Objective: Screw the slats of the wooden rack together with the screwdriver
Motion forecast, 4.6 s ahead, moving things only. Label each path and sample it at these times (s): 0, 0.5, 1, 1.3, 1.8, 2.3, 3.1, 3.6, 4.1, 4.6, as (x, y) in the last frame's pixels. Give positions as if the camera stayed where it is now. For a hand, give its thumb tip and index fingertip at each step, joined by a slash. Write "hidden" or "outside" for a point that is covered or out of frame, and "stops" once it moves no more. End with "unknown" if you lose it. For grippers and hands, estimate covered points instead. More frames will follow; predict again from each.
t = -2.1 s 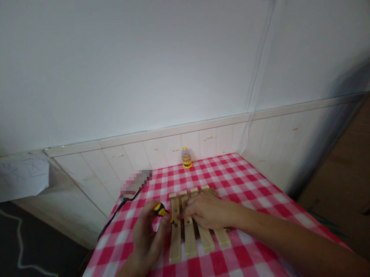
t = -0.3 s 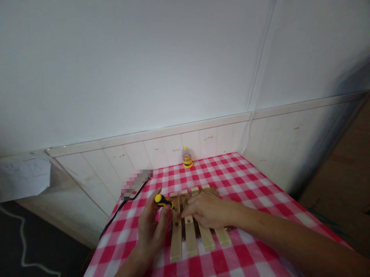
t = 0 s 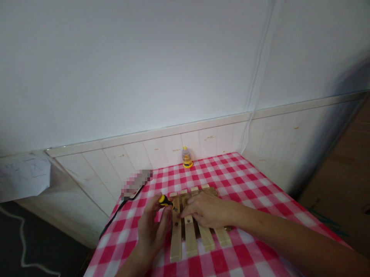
yellow and black screwdriver: (165, 202) (164, 202) (164, 200) (166, 200) (165, 200) (166, 199) (165, 200) (165, 200) (162, 207) (163, 209)

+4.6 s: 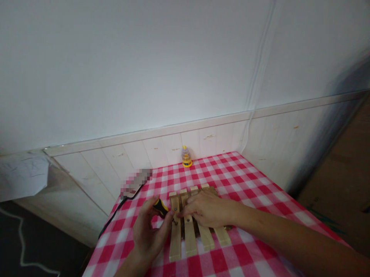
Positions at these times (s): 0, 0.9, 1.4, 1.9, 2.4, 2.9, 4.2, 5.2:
yellow and black screwdriver: (162, 209) (165, 209) (165, 209) (163, 209) (163, 209) (162, 209) (166, 200) (166, 200)

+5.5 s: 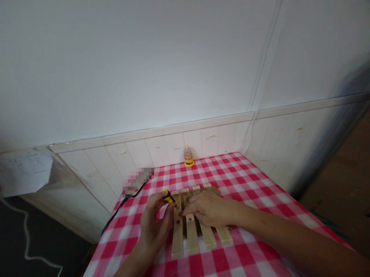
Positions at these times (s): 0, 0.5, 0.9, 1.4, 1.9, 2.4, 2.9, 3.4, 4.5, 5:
yellow and black screwdriver: (169, 198) (168, 198) (168, 198) (168, 199) (168, 199) (162, 205) (165, 207) stops
left hand: (170, 204)/(163, 193) (171, 204)/(163, 194) (170, 204)/(162, 193) (170, 204)/(162, 194) (170, 204)/(161, 195) (167, 207)/(154, 197) (171, 208)/(159, 198) (168, 211)/(160, 200) stops

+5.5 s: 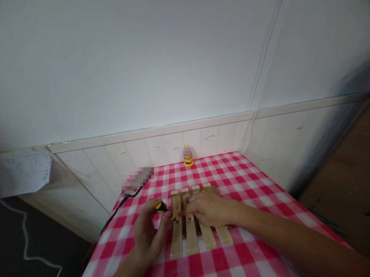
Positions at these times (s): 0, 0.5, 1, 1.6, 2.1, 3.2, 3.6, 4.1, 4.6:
yellow and black screwdriver: (163, 209) (164, 209) (165, 209) (166, 209) (166, 207) (167, 197) stops
left hand: (165, 212)/(159, 201) (162, 212)/(160, 198) (165, 213)/(162, 199) (167, 212)/(165, 200) (165, 211)/(162, 195) (170, 201)/(161, 189) (170, 200)/(163, 188) (168, 201)/(165, 187) (167, 203)/(164, 187)
right hand: (193, 211)/(184, 219) (192, 210)/(181, 218) (192, 210)/(183, 219) (192, 209)/(182, 218) (192, 210)/(183, 219) (191, 209)/(178, 218) (190, 209)/(177, 217) (191, 209)/(181, 220) (191, 209)/(181, 220)

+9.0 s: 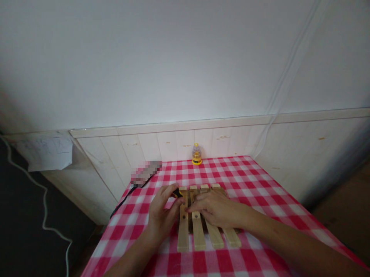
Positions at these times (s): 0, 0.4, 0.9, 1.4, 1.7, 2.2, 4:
yellow and black screwdriver: (177, 194) (179, 192) (178, 193) (178, 192) (179, 191) (174, 190) (178, 208)
left hand: (179, 197)/(177, 185) (177, 197)/(176, 184) (178, 197)/(177, 186) (177, 196)/(177, 184) (177, 197)/(176, 184) (174, 197)/(169, 184) (176, 215)/(171, 197)
right hand: (198, 208)/(188, 218) (198, 208)/(188, 217) (199, 208)/(188, 216) (198, 208)/(185, 215) (198, 207)/(188, 217) (197, 208)/(184, 213) (234, 216)/(222, 203)

